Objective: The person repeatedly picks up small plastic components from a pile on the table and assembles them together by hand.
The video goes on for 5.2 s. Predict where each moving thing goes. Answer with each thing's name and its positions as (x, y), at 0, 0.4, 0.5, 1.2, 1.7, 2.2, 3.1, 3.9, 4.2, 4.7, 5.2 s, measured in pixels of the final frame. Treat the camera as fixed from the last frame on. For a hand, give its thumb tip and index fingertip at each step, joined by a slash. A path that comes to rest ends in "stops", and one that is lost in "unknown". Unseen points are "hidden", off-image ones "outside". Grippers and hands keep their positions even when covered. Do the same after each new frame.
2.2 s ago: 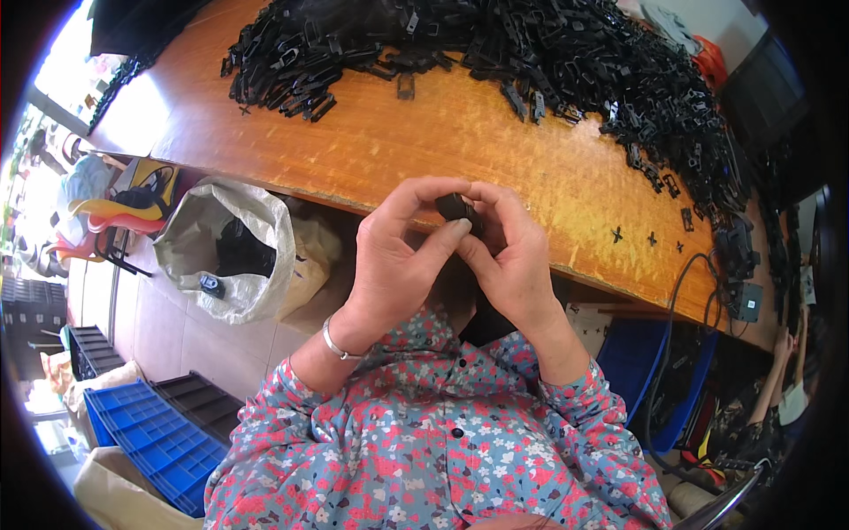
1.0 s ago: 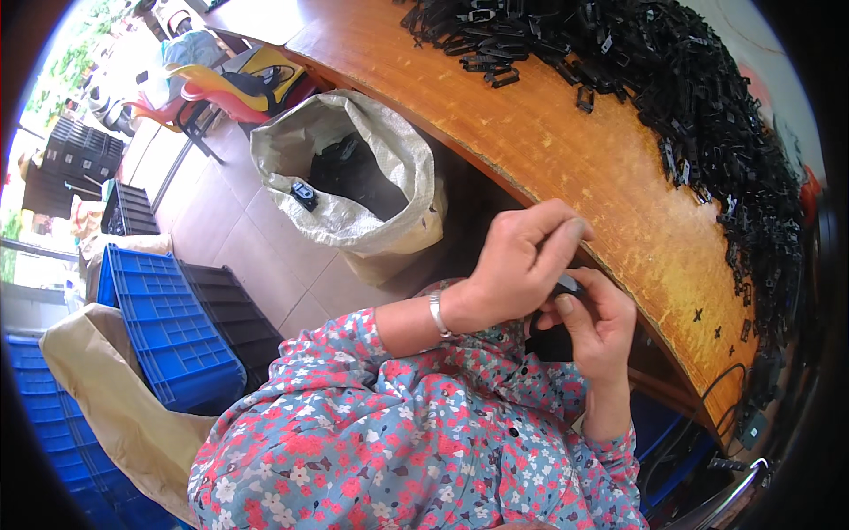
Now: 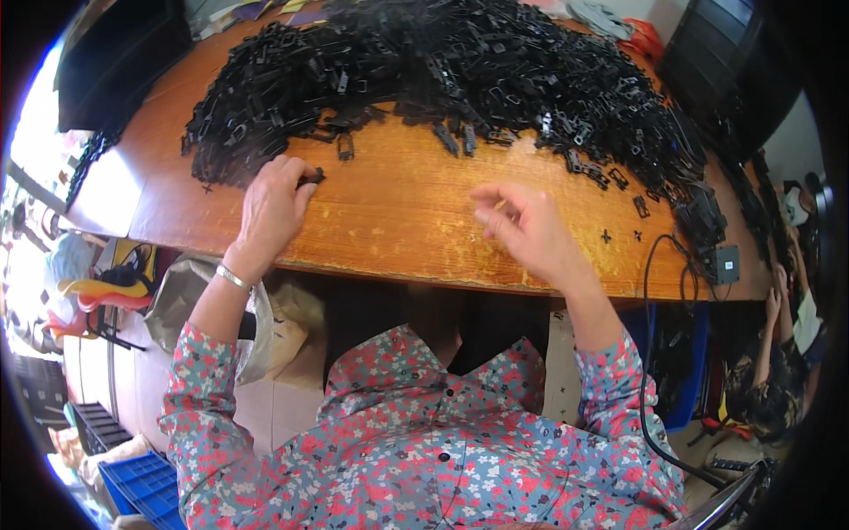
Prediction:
black plastic buckle frame: (309, 178) (441, 184) (442, 187) (429, 178) (426, 174) (435, 194) (455, 213) (471, 218) (477, 210) (477, 209) (486, 206)
black plastic slotted insert: hidden (500, 136) (499, 139) (471, 202) (476, 198) (445, 198) (457, 216) (471, 218) (477, 210) (477, 209) (486, 206)
black plastic buckle lever: hidden hidden hidden hidden hidden hidden hidden (452, 162) (443, 198) (447, 220) (444, 211)
left hand: (308, 186)/(305, 173) (436, 177)/(438, 168) (438, 173)/(442, 168) (415, 156)/(431, 164) (407, 156)/(426, 160) (419, 170)/(444, 179) (436, 200)/(444, 199) (435, 159)/(443, 150) (446, 210)/(456, 192) (456, 241)/(455, 206) (432, 213)/(433, 196)
right hand: (480, 215)/(477, 201) (509, 144)/(511, 134) (507, 146)/(510, 138) (492, 185)/(488, 176) (486, 193)/(484, 188) (452, 194)/(458, 189) (472, 201)/(457, 219) (494, 210)/(470, 225) (495, 207)/(470, 215) (500, 209)/(474, 214) (508, 206)/(481, 210)

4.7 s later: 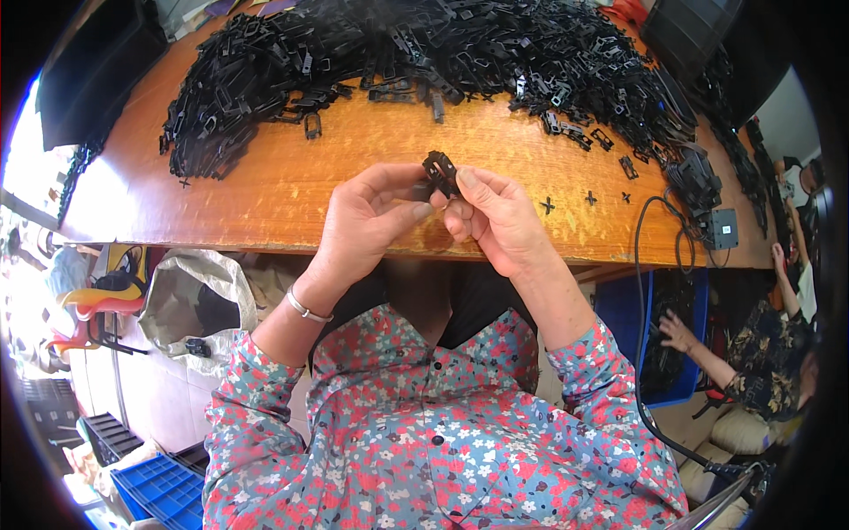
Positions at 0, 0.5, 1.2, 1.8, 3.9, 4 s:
black plastic buckle frame: (443, 175) (452, 171) (421, 195) (416, 201) (192, 317) (188, 323)
left hand: (424, 210)/(422, 175) (397, 183)/(398, 166) (414, 203)/(402, 161) (406, 206)/(408, 177) (160, 264)/(178, 255) (150, 275)/(166, 266)
right hand: (467, 173)/(441, 180) (476, 169)/(448, 176) (413, 212)/(428, 189) (400, 221)/(413, 191) (456, 191)/(458, 182) (490, 156)/(494, 152)

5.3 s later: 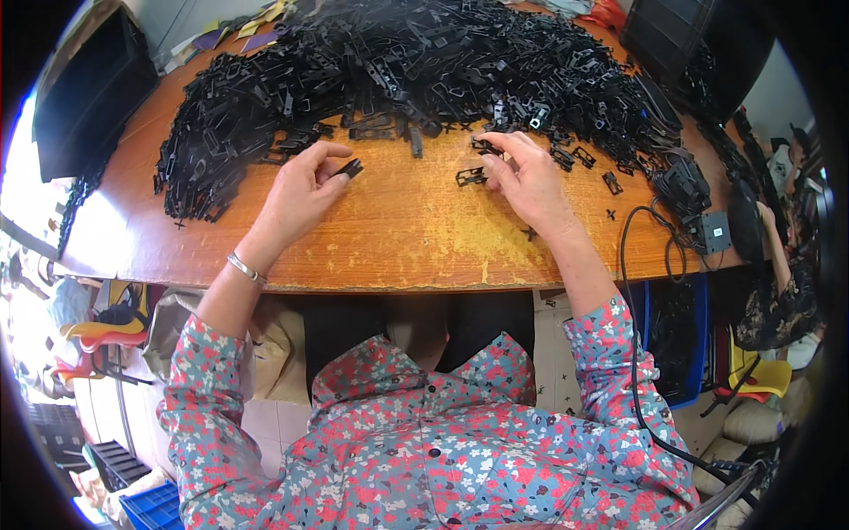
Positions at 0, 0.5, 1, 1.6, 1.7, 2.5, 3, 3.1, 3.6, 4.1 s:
black plastic buckle frame: (348, 170) (430, 182) (433, 214) (431, 232) (430, 236) (421, 223) (420, 232) (410, 241) (456, 229) (457, 236)
black plastic slotted insert: (487, 148) (455, 192) (440, 218) (433, 221) (431, 222) (423, 225) (420, 232) (410, 241) (456, 229) (457, 236)
black plastic buckle lever: hidden hidden hidden hidden hidden hidden hidden hidden (380, 130) (377, 166)
left hand: (345, 178)/(347, 159) (410, 171)/(426, 166) (421, 189)/(436, 199) (423, 221)/(428, 209) (420, 222)/(427, 217) (412, 219)/(417, 211) (403, 220)/(412, 210) (404, 223)/(417, 209) (370, 148)/(376, 128) (363, 159)/(382, 153)
right hand: (487, 159)/(483, 143) (460, 188)/(459, 181) (446, 211)/(451, 208) (443, 233)/(448, 225) (441, 233)/(449, 227) (435, 233)/(443, 220) (433, 221)/(416, 235) (424, 228)/(407, 242) (469, 220)/(435, 230) (472, 227)/(435, 231)

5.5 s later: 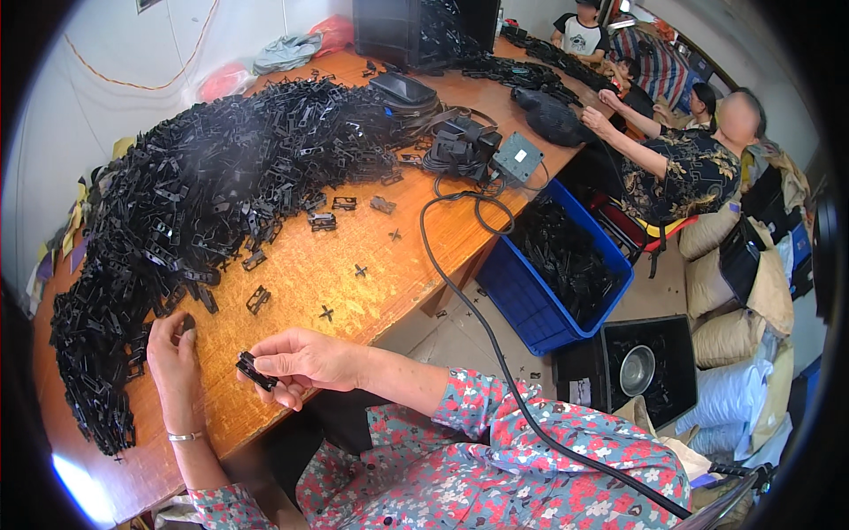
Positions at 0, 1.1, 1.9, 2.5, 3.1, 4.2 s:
black plastic buckle frame: (256, 371) (245, 365) (241, 371) (243, 401) (246, 429) hidden
black plastic buckle lever: (184, 326) (233, 367) (233, 371) hidden hidden hidden
left hand: (187, 335)/(179, 319) (227, 371)/(219, 343) (225, 378)/(216, 355) (202, 384)/(236, 360) (195, 408)/(218, 398) (143, 383)/(136, 365)
right hand: (254, 361)/(244, 376) (247, 375)/(247, 364) (245, 387)/(234, 360) (250, 415)/(246, 411) (247, 434)/(250, 429) (266, 294)/(258, 284)

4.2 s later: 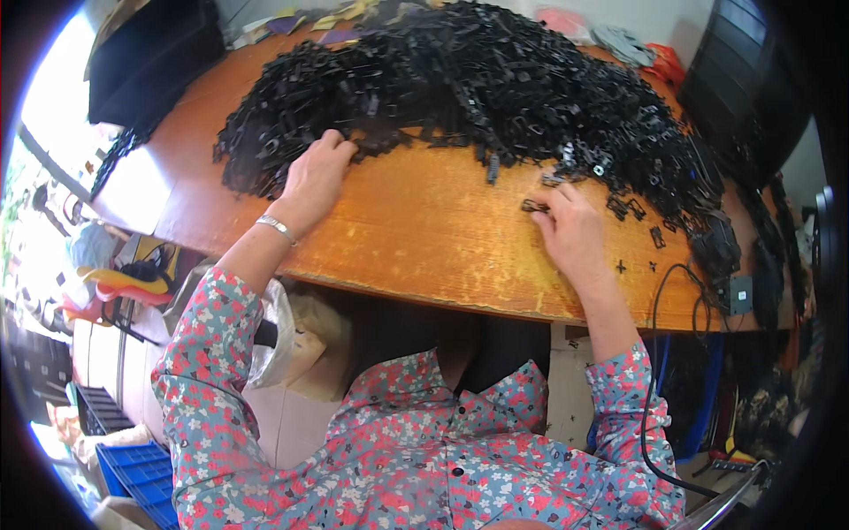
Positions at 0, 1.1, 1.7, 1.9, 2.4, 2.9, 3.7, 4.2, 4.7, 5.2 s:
black plastic buckle frame: (348, 138) (478, 179) (480, 180) (485, 186) (490, 206) (499, 211) (495, 216) (494, 216) (506, 190) (512, 184)
black plastic slotted insert: (535, 207) (506, 225) (505, 234) (514, 218) (496, 210) (500, 213) (494, 216) (493, 216) (505, 190) hidden
black plastic buckle lever: hidden hidden hidden hidden hidden hidden hidden (459, 171) (473, 174) (503, 176)
left hand: (345, 170)/(354, 153) (467, 163)/(483, 162) (464, 158)/(485, 166) (471, 164)/(490, 172) (484, 181)/(501, 196) (497, 196)/(501, 191) (473, 160)/(470, 157) (458, 180)/(453, 164) (470, 180)/(469, 164) (496, 174)/(500, 165)
right hand: (540, 212)/(542, 200) (510, 230)/(519, 218) (515, 227)/(509, 223) (520, 217)/(521, 212) (502, 203)/(506, 196) (507, 201)/(504, 202) (503, 201)/(487, 217) (502, 204)/(487, 215) (518, 190)/(502, 189) (513, 192)/(513, 178)

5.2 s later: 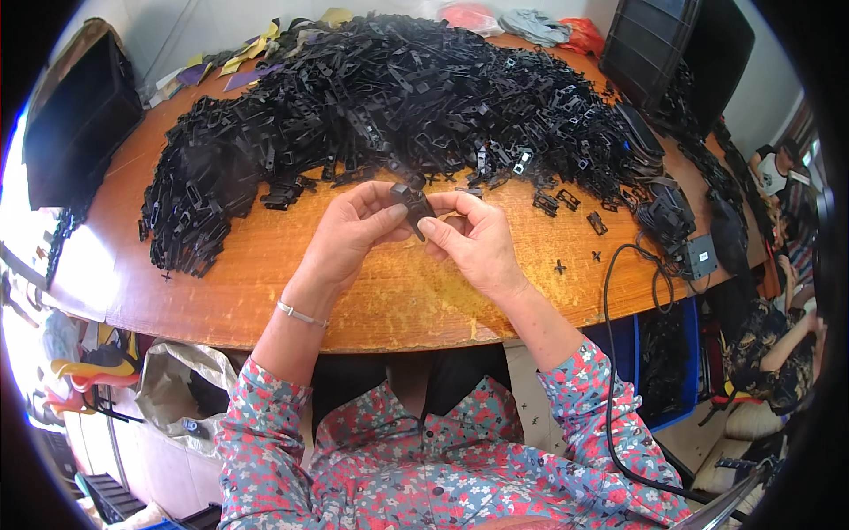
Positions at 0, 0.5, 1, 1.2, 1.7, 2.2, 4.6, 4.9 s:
black plastic buckle frame: (422, 212) (422, 214) (423, 218) (424, 220) (421, 217) (404, 249) (376, 241) (382, 243)
black plastic buckle lever: (410, 205) (412, 207) (416, 212) (416, 214) (412, 211) (400, 248) (371, 239) (379, 242)
left hand: (401, 206)/(406, 194) (417, 223)/(416, 196) (418, 225)/(420, 198) (418, 223)/(421, 200) (413, 216)/(418, 200) (388, 200)/(432, 210) (350, 188)/(366, 207) (361, 194)/(379, 214)
right hand: (422, 221)/(422, 204) (418, 236)/(428, 213) (412, 236)/(433, 215) (410, 237)/(432, 218) (409, 231)/(417, 218) (392, 258)/(387, 243) (383, 255)/(389, 247) (390, 245)/(396, 255)

